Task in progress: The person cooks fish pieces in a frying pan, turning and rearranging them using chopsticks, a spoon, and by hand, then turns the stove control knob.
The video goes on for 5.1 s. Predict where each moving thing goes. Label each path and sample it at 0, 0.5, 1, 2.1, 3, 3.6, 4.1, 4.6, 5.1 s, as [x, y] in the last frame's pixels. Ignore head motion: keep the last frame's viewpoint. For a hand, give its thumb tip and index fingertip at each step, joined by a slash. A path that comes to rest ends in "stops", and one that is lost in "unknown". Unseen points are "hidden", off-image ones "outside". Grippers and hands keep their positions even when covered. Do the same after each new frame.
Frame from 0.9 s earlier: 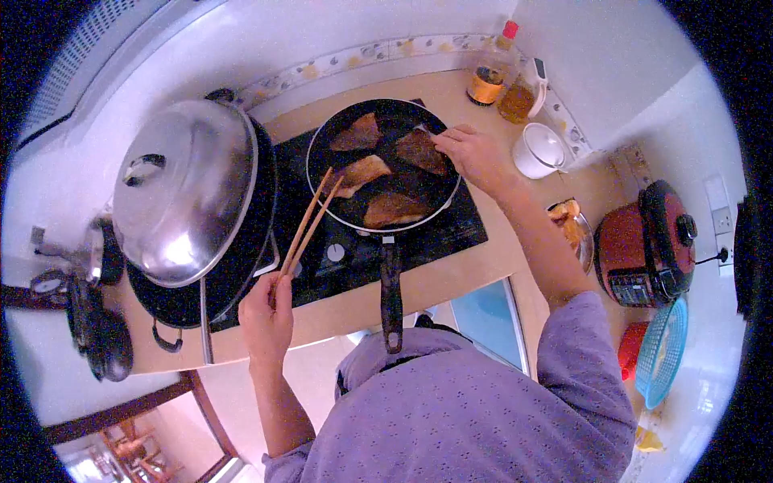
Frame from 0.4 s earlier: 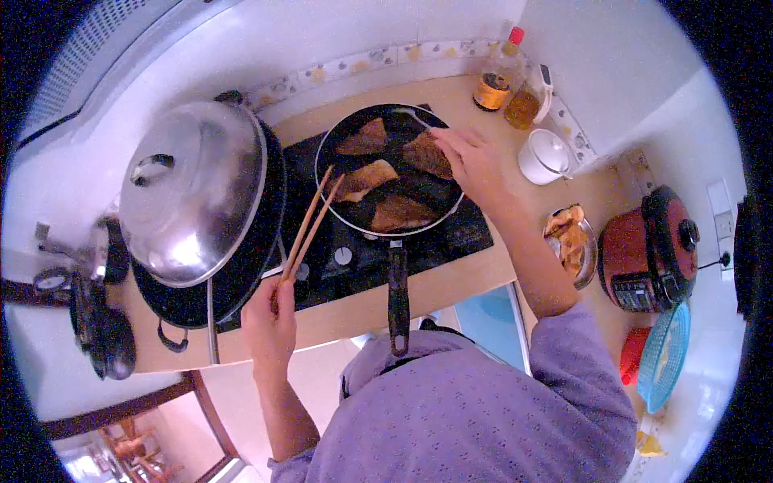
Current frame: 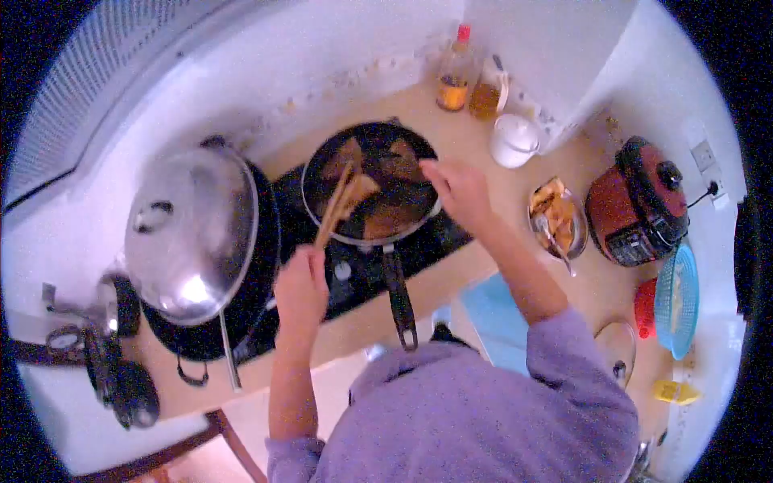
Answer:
pair of long wooden chopsticks: [335, 208] [346, 195] [536, 259] [239, 391] [250, 370] [248, 375] [251, 377] [254, 382] [259, 384]
small metal spoon: [401, 157] [428, 173] [591, 237] [574, 243] stops
left hand: [318, 254]/[312, 258] [321, 258]/[323, 258] [522, 295]/[522, 296] [264, 446]/[275, 437] [253, 424]/[262, 418] [250, 427]/[261, 421] [253, 429]/[263, 422] [257, 433]/[267, 426] [262, 435]/[271, 428]
right hand: [431, 177]/[427, 168] [469, 194]/[465, 185] [606, 257]/[602, 251] [351, 314]/[351, 293] [342, 276]/[342, 259] [338, 275]/[338, 261] [343, 278]/[338, 260] [342, 274]/[335, 259] [338, 280]/[329, 266]

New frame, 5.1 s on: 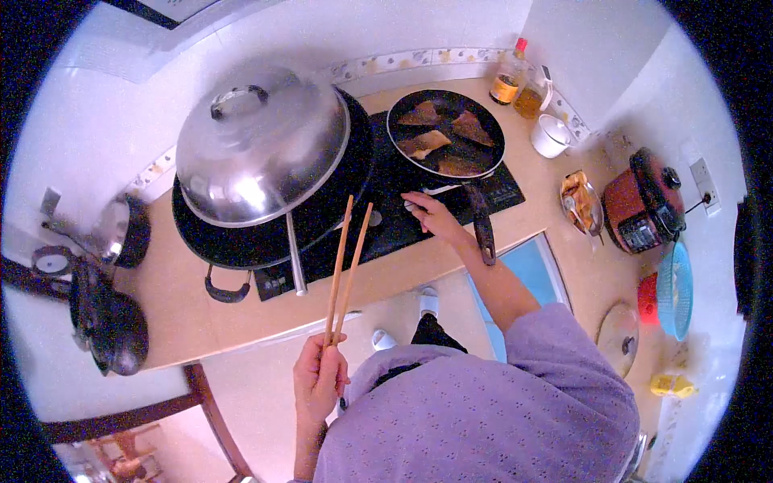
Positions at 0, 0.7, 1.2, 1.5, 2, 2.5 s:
pair of long wooden chopsticks: [345, 277] [346, 264] [362, 257] [358, 263] [371, 260] [568, 231]
black frying pan with fish pieces: [446, 134] [446, 134] [458, 132] [463, 129] [467, 128] [536, 138]
left hand: [332, 346]/[344, 339] [332, 335]/[344, 330] [342, 332]/[353, 324] [340, 339]/[350, 332] [350, 330]/[360, 328] [548, 279]/[544, 284]
right hand: [411, 209]/[403, 196] [487, 219]/[463, 224] [492, 205]/[475, 215] [494, 199]/[477, 209] [502, 204]/[476, 214] [550, 279]/[537, 284]

